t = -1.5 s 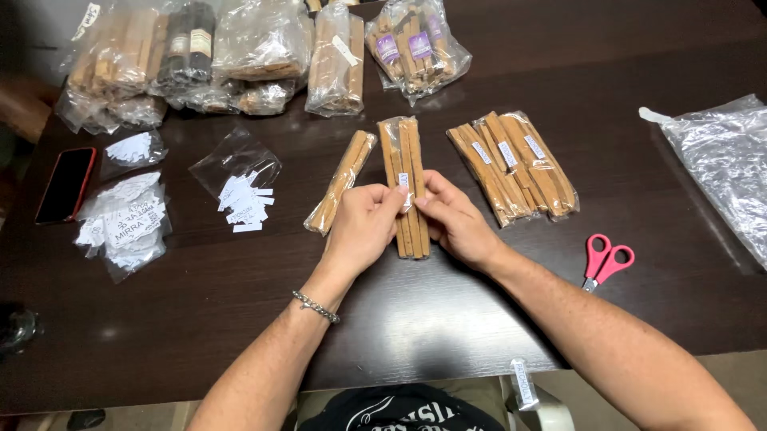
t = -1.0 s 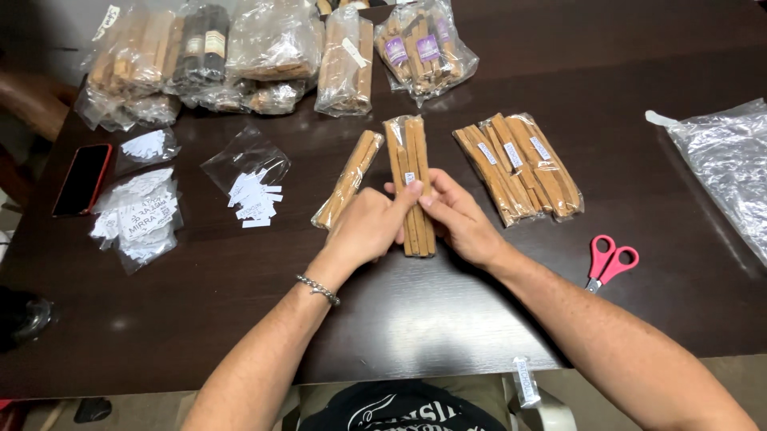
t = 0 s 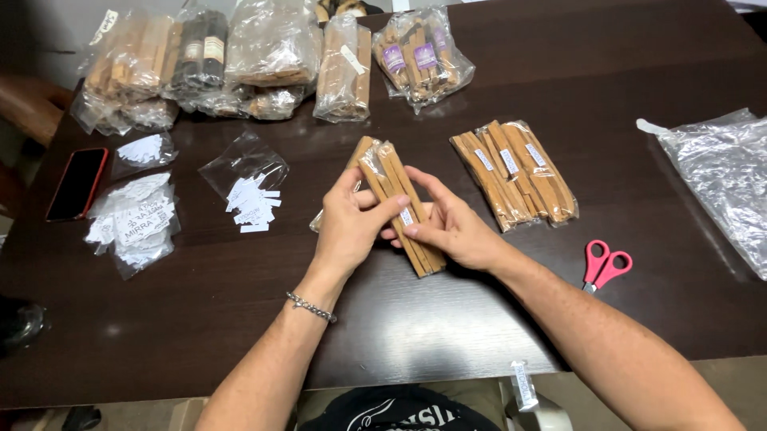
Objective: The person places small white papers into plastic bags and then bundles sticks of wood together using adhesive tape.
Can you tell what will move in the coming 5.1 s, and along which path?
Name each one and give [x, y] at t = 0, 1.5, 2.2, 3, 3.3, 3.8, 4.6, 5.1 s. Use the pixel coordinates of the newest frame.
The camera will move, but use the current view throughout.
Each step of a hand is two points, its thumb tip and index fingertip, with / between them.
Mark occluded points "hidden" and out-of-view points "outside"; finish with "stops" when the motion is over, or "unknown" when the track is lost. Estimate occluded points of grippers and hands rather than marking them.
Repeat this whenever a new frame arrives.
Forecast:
wrapped pack of wooden sticks: [401, 208] [549, 144] [539, 171] stops
wrapped pack of wooden sticks: [356, 158] [339, 180] [346, 191] [379, 225] [415, 179] [471, 172] [453, 190] [453, 197]
strip of tape with white label: [524, 385] [524, 385] [524, 385] [524, 385] [524, 385] [517, 391] [455, 195] [452, 186]
left hand: [411, 199]/[384, 169] [335, 203]/[324, 178] [339, 205]/[333, 174] [362, 219]/[368, 211] [356, 200]/[368, 210] [511, 418]/[515, 427] [448, 210]/[460, 226] [446, 197]/[454, 211]
right hand: [403, 234]/[401, 168] [524, 129]/[519, 138] [509, 155]/[538, 111] [397, 256]/[385, 204] [428, 206]/[421, 192] [457, 188]/[457, 157] [449, 205]/[445, 173] [453, 207]/[442, 169]

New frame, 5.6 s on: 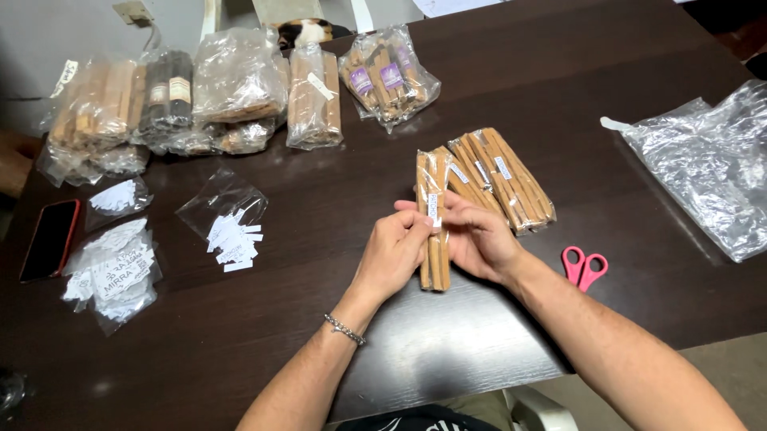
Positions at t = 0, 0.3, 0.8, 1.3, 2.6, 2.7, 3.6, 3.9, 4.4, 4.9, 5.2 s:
wrapped pack of wooden sticks: [434, 219] [436, 220] [438, 222] [443, 216] [427, 224] [428, 221] [474, 172] [476, 182] [464, 183] [516, 131] [519, 131]
wrapped pack of wooden sticks: [467, 183] [467, 183] [467, 183] [467, 183] [467, 183] [467, 183] [467, 183] [467, 183] [437, 183] [487, 127] [493, 141]
strip of tape with white label: [433, 208] [435, 209] [437, 212] [442, 215] [425, 226] [423, 220] [460, 168] [455, 177] [455, 186] [504, 125] [502, 123]
left hand: [427, 223]/[435, 236] [428, 226]/[437, 237] [430, 228]/[437, 241] [431, 257]/[407, 275] [428, 201]/[400, 167] [429, 200]/[399, 165] [408, 368]/[395, 333] [405, 376]/[399, 350] [403, 381]/[398, 359] [411, 380]/[404, 362] [411, 385]/[400, 365]
right hand: [445, 216]/[414, 193] [434, 208]/[417, 192] [432, 203]/[419, 197] [443, 196]/[429, 186] [416, 252]/[417, 171] [418, 232]/[416, 176] [462, 176]/[472, 141] [457, 188]/[484, 130] [441, 218]/[465, 147] [488, 147]/[517, 101] [479, 177]/[504, 103]

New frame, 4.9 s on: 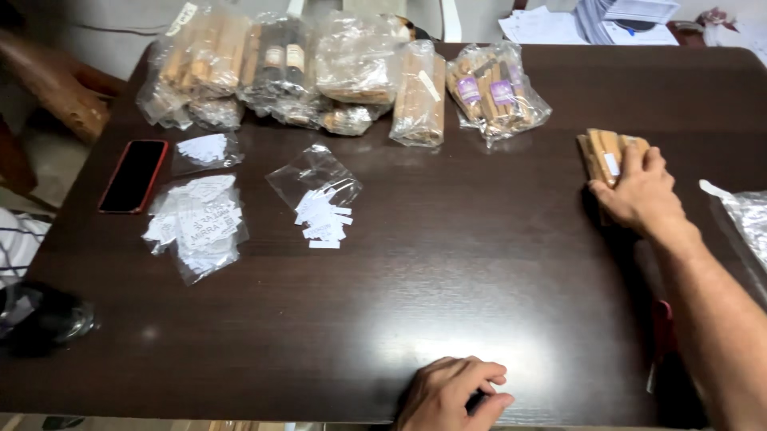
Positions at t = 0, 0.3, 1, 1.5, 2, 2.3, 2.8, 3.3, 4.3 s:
wrapped pack of wooden sticks: [588, 162] [594, 177] stops
left hand: [504, 396]/[501, 376] [506, 400]/[497, 378] [515, 406]/[506, 391] [512, 406]/[507, 359] [429, 387]/[427, 354] [291, 202]/[301, 182] [297, 181]/[288, 158] [302, 183]/[300, 160] [300, 175]/[300, 158]
right hand: [592, 181]/[629, 144] [597, 209]/[637, 144] [624, 372]/[631, 325] [618, 329]/[617, 284] [451, 294]/[430, 268] [376, 215]/[368, 199] [354, 200]/[357, 199] [344, 191]/[337, 187] [349, 187]/[337, 189]

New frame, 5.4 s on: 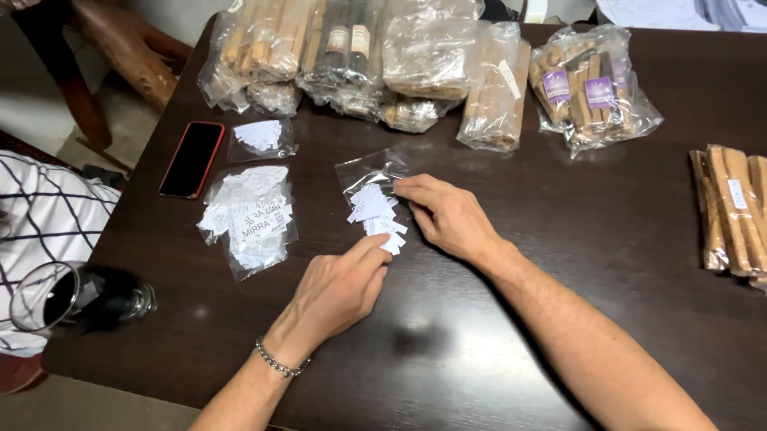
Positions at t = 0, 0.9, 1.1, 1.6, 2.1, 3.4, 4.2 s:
small clear plastic bag: [373, 177] [385, 187] [385, 190] [442, 211] [472, 262] [543, 291] [609, 326]
bunch of small white paper labels: [376, 215] [395, 215] [394, 215] [423, 206] [459, 249] [516, 292] [542, 305]
left hand: [381, 272]/[381, 269] [400, 247]/[401, 241] [402, 240]/[398, 240] [420, 205]/[413, 197] [404, 214]/[400, 181] [535, 300]/[507, 251] [584, 294]/[590, 294]
right hand: [413, 203]/[394, 194] [419, 206]/[410, 186] [422, 209]/[411, 187] [464, 211]/[435, 186] [506, 236]/[459, 225] [542, 277]/[542, 277] [554, 285]/[555, 289]

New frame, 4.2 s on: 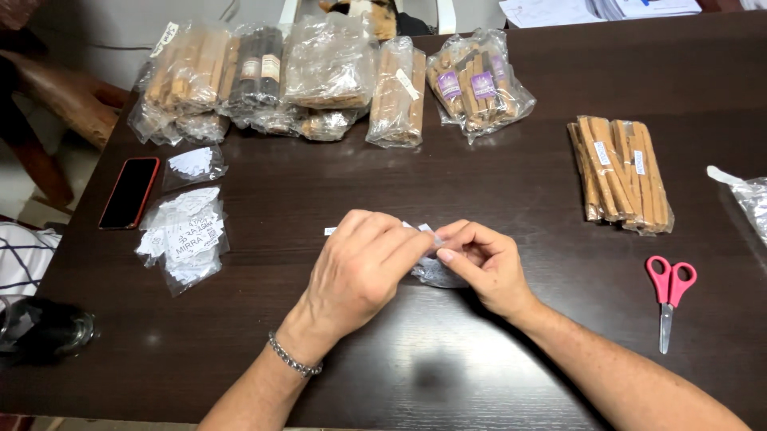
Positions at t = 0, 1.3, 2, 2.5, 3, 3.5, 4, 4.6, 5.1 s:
small clear plastic bag: [434, 263] [414, 266] [409, 264] [418, 269] [422, 258] [418, 261] [429, 255] [423, 231] [458, 205]
bunch of small white paper labels: [434, 272] [419, 280] [419, 280] [419, 281] [424, 270] [409, 272] [427, 278] [436, 255] [464, 226]
left hand: [418, 242]/[432, 244] [400, 225]/[388, 194] [369, 206]/[349, 182] [402, 241]/[404, 218] [387, 259]/[398, 232] [387, 248]/[399, 241] [409, 236]/[414, 248] [331, 235]/[325, 211] [356, 322]/[367, 299]
right hand: [440, 252]/[443, 255] [437, 268]/[440, 275] [437, 267]/[439, 272] [438, 265]/[439, 269] [444, 252]/[443, 257] [423, 291]/[420, 235] [487, 311]/[415, 245] [437, 271]/[421, 237] [461, 237]/[453, 213]

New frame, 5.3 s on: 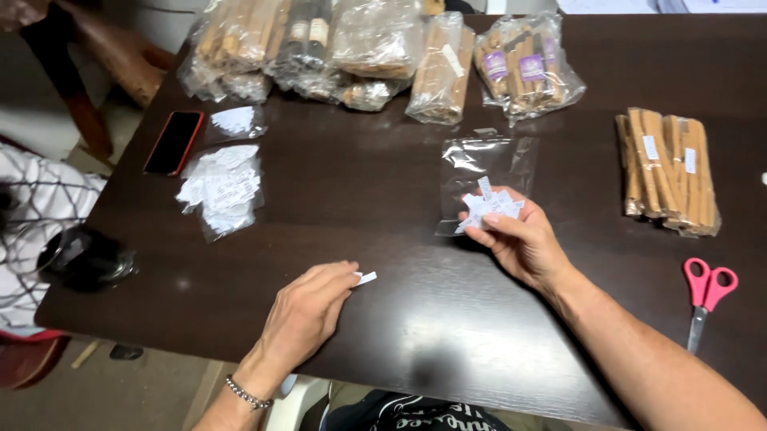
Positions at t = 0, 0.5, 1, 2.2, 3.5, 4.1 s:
small clear plastic bag: [485, 187] [489, 186] [490, 187] [472, 217] [449, 220] [454, 231]
bunch of small white paper labels: [490, 208] [491, 209] [493, 210] [473, 233] [454, 233] [455, 243]
left hand: [348, 289]/[358, 280] [356, 307]/[360, 274] [415, 422]/[412, 354] [458, 176]/[468, 182] [427, 208]/[431, 203] [430, 218]/[430, 215]
right hand: [487, 217]/[480, 194] [486, 218]/[483, 195] [487, 220]/[483, 196] [458, 246]/[459, 211] [478, 227]/[475, 177] [475, 212]/[464, 209]

